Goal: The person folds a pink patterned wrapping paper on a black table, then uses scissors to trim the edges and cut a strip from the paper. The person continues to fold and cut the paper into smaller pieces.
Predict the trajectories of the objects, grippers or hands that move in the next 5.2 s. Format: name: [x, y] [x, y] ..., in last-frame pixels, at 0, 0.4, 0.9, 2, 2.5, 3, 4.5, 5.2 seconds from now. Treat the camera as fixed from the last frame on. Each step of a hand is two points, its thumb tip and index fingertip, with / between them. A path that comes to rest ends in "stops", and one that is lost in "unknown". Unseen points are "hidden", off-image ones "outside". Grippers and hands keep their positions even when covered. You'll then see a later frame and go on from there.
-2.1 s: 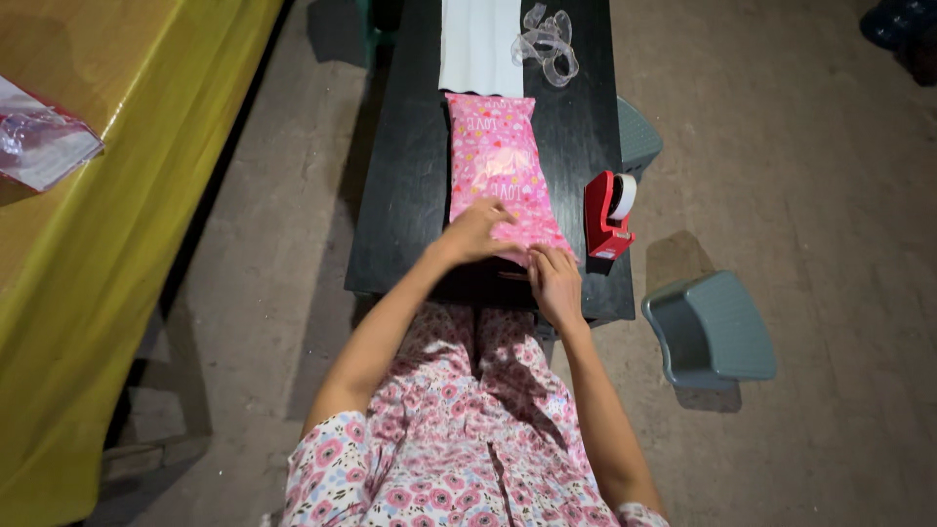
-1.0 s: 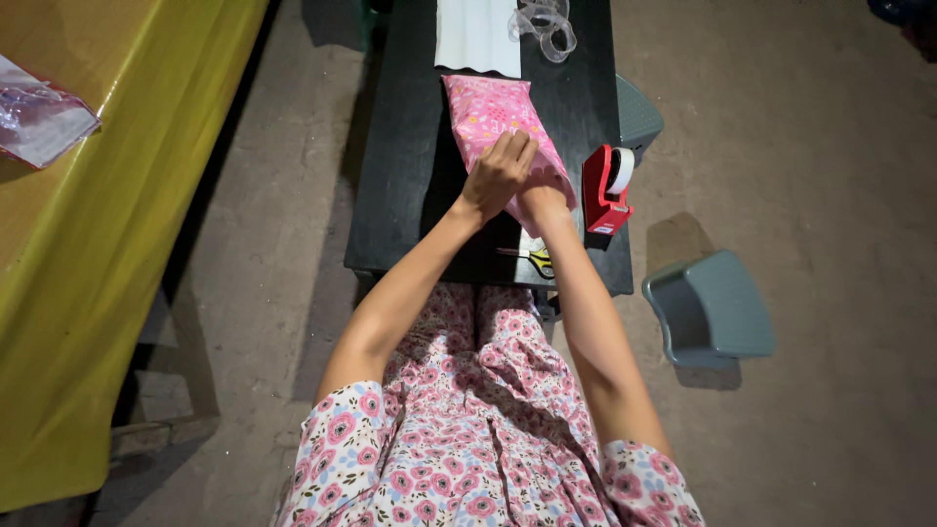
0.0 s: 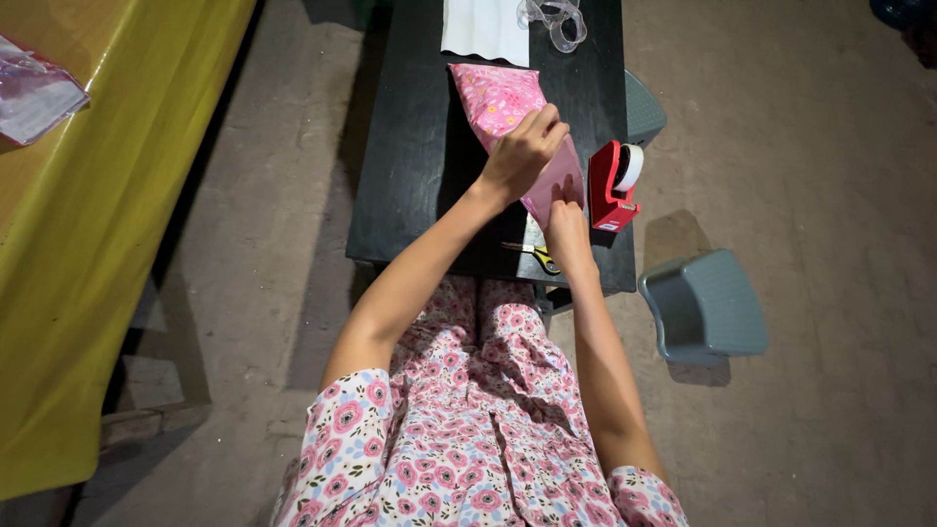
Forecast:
pink patterned wrapping paper package: [517, 135] [518, 136] [515, 139] [511, 140] [516, 148] [520, 151] [497, 151] [492, 160]
left hand: [550, 139]/[556, 131] [553, 143]/[555, 137] [570, 163]/[561, 156] [539, 165]/[538, 155] [526, 155]/[538, 135] [493, 155]/[507, 147] [509, 210]/[506, 208] [506, 242]/[502, 240]
right hand: [553, 216]/[558, 189] [550, 212]/[552, 200] [532, 162]/[543, 138] [539, 220]/[539, 198] [560, 203]/[567, 167] [565, 200]/[569, 178] [539, 209]/[544, 183] [523, 229]/[537, 192]

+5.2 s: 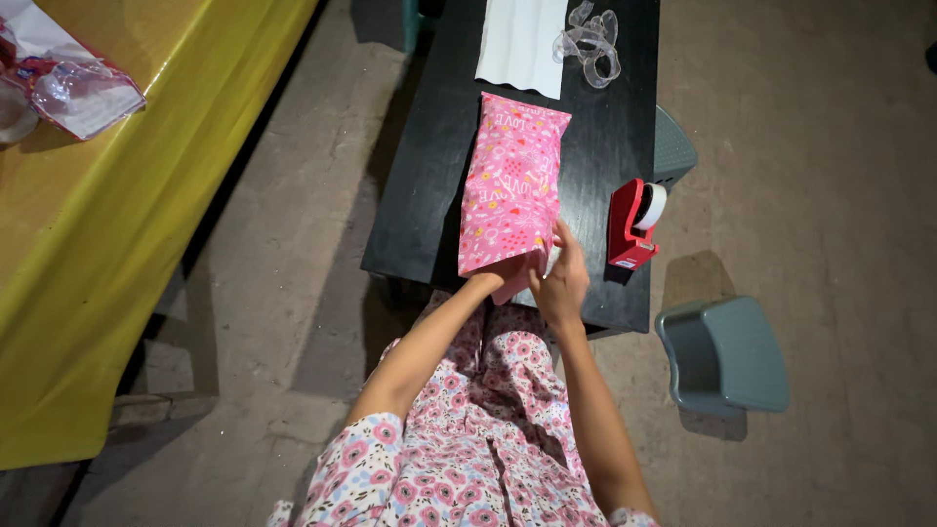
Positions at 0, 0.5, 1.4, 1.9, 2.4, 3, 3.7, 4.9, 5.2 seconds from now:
pink patterned wrapping paper package: [514, 190] [522, 177] [513, 200] [508, 205] [511, 202] [515, 194] [510, 193] [476, 223] [494, 235]
yellow-handled scissors: [554, 291] [554, 291] [554, 291] [554, 291] [560, 278] [582, 289] [538, 273] [527, 238] [536, 258]
left hand: [521, 270]/[517, 267] [540, 222]/[534, 220] [521, 245]/[525, 212] [511, 271]/[513, 238] [492, 264]/[490, 232] [487, 250]/[489, 220] [511, 266]/[500, 258] [481, 237]/[486, 213] [501, 250]/[504, 226]
right hand: [537, 263]/[554, 229] [576, 210]/[568, 183] [536, 266]/[545, 245] [515, 282]/[525, 254] [565, 291]/[571, 280] [572, 288]/[579, 297] [532, 285]/[535, 285] [516, 257]/[526, 264] [526, 277]/[536, 287]

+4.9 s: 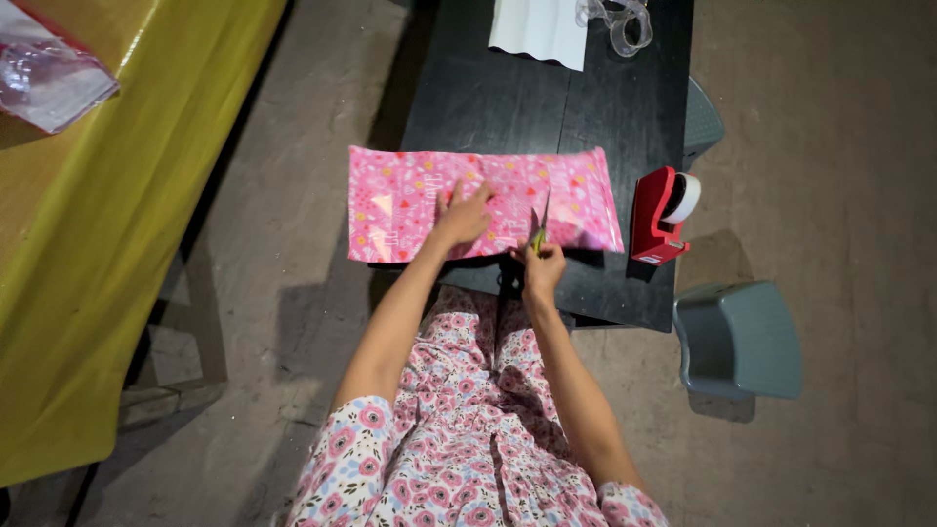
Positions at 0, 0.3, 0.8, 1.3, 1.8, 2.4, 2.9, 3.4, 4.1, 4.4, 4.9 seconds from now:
pink patterned wrapping paper package: [483, 203] [502, 217] [531, 214] [574, 218] [580, 206] [579, 201] [581, 201] [581, 204] stops
yellow-handled scissors: [540, 233] [554, 256] [551, 245] [601, 261] [518, 286] [494, 289] [483, 296] [482, 284] [482, 284] [482, 283] [482, 276]
left hand: [489, 219]/[494, 191] [510, 234]/[514, 207] [526, 230]/[525, 200] [566, 247]/[569, 217] [459, 235]/[437, 204] [471, 243]/[462, 235] [471, 245]/[467, 236] [472, 250]/[466, 239] stops
right hand: [526, 240]/[536, 247] [536, 262]/[547, 272] [553, 261]/[562, 260] [595, 275]/[609, 274] [509, 285]/[523, 301] [487, 293]/[492, 312] [490, 301]/[481, 324] [492, 287]/[480, 310] [492, 284]/[483, 308] [489, 285]/[484, 308] [489, 277]/[482, 299]

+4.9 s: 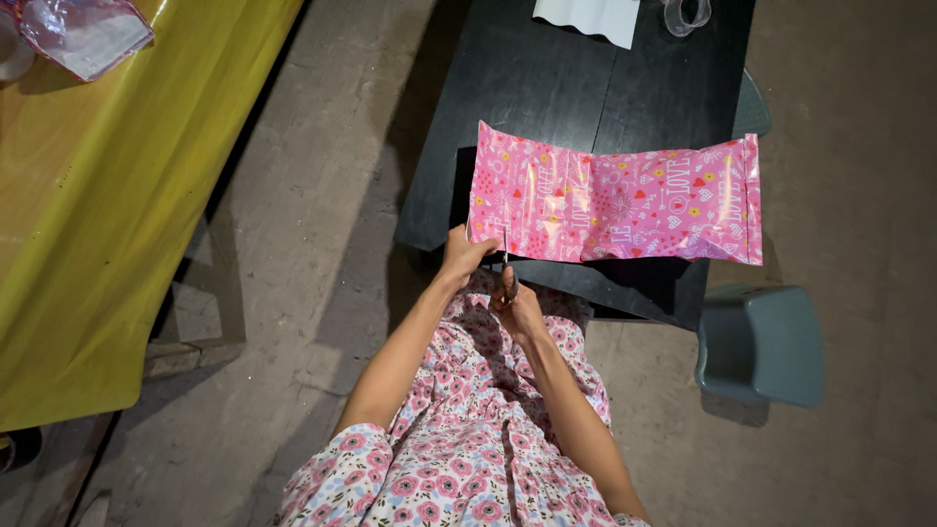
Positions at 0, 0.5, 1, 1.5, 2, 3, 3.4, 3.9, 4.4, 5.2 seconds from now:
yellow-handled scissors: [507, 266] [506, 262] [506, 266] [507, 263] [507, 255] [506, 255] [522, 258] [511, 242] stops
left hand: [498, 240]/[493, 232] [498, 242]/[494, 233] [496, 209]/[478, 221] [494, 215]/[479, 223] [494, 215]/[479, 222] [492, 193]/[485, 209] [492, 197]/[476, 209] [495, 203]/[484, 213] [491, 204]/[491, 212] [494, 203]/[481, 215]
right hand: [513, 268]/[504, 289] [514, 261]/[506, 285] [512, 265]/[504, 289] [512, 263]/[506, 286] [516, 256]/[505, 281] [512, 249]/[504, 277] [530, 252]/[522, 286] [524, 236]/[502, 266] [525, 244]/[503, 270] [516, 238]/[501, 258]

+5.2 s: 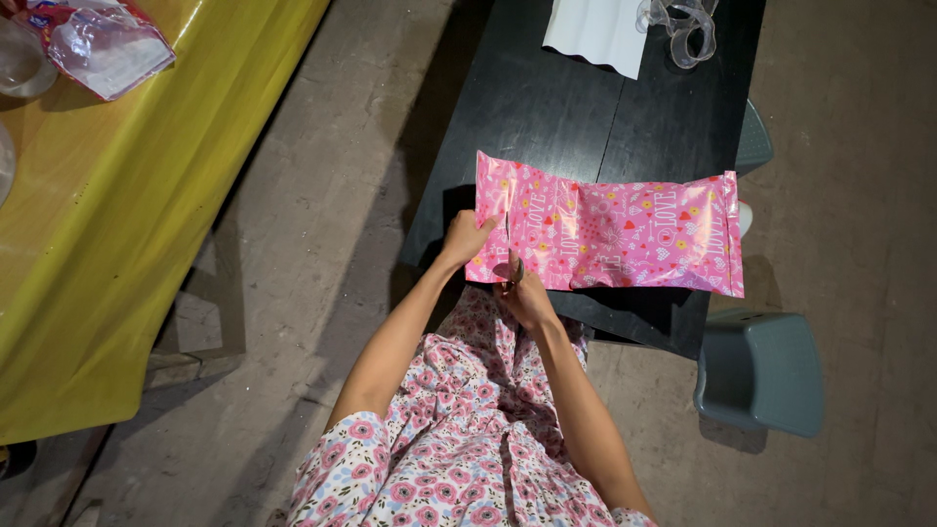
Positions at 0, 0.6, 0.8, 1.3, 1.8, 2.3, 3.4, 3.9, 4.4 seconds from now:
yellow-handled scissors: [512, 261] [512, 251] [513, 241] [510, 241] [511, 228] [509, 212] [512, 183] [571, 217] [611, 266]
narrow pink wrapping paper strip: hidden hidden hidden hidden hidden hidden [482, 197] [544, 110] [540, 92]
left hand: [497, 218]/[484, 230] [497, 218]/[488, 227] [497, 218]/[489, 227] [498, 189]/[484, 204] [498, 195]/[480, 207] [497, 191]/[481, 202] [492, 176]/[477, 192] [542, 124]/[510, 102] [495, 196]/[485, 170]
right hand: [517, 253]/[502, 273] [516, 241]/[492, 259] [517, 236]/[492, 252] [512, 234]/[489, 254] [515, 223]/[489, 242] [514, 210]/[496, 231] [510, 192]/[499, 213] [555, 228]/[559, 243] [598, 257]/[606, 274]

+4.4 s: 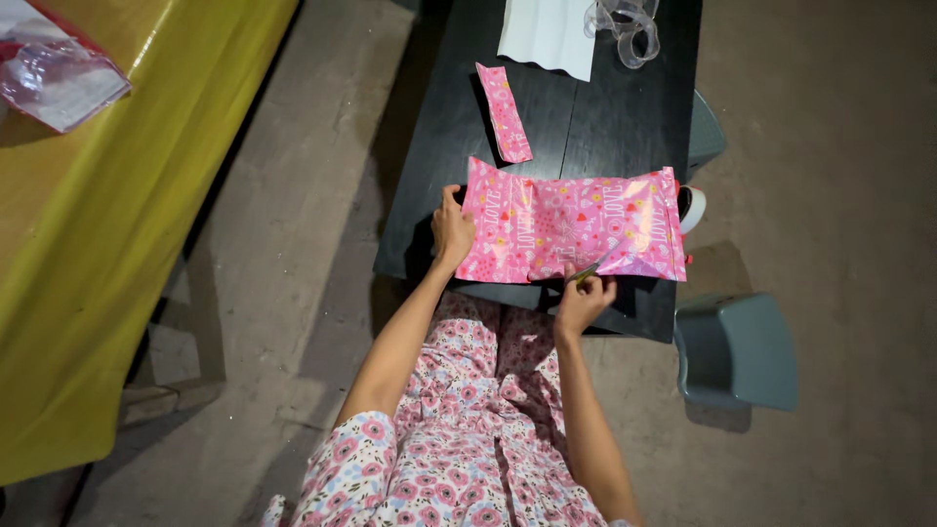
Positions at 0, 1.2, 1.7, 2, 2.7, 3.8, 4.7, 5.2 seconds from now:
pink patterned wrapping paper package: [568, 227] [554, 199] [555, 196] [558, 208] [591, 206] [614, 222] [613, 220] [603, 213]
yellow-handled scissors: [584, 274] [608, 266] [616, 310] [616, 310] [616, 310] [616, 310] [616, 310] hidden
left hand: [468, 212]/[456, 188] [532, 278]/[531, 273] [539, 273]/[538, 266] [535, 287]/[537, 278] [541, 165]/[595, 159] [612, 222]/[615, 227] [597, 225]/[626, 213] [598, 233]/[616, 227]
right hand: [573, 264]/[582, 280] [606, 269]/[609, 264] [557, 282]/[555, 268] [569, 265]/[570, 248] [650, 213]/[652, 195] [647, 262]/[678, 249] [621, 287]/[619, 272] [582, 249]/[581, 226]

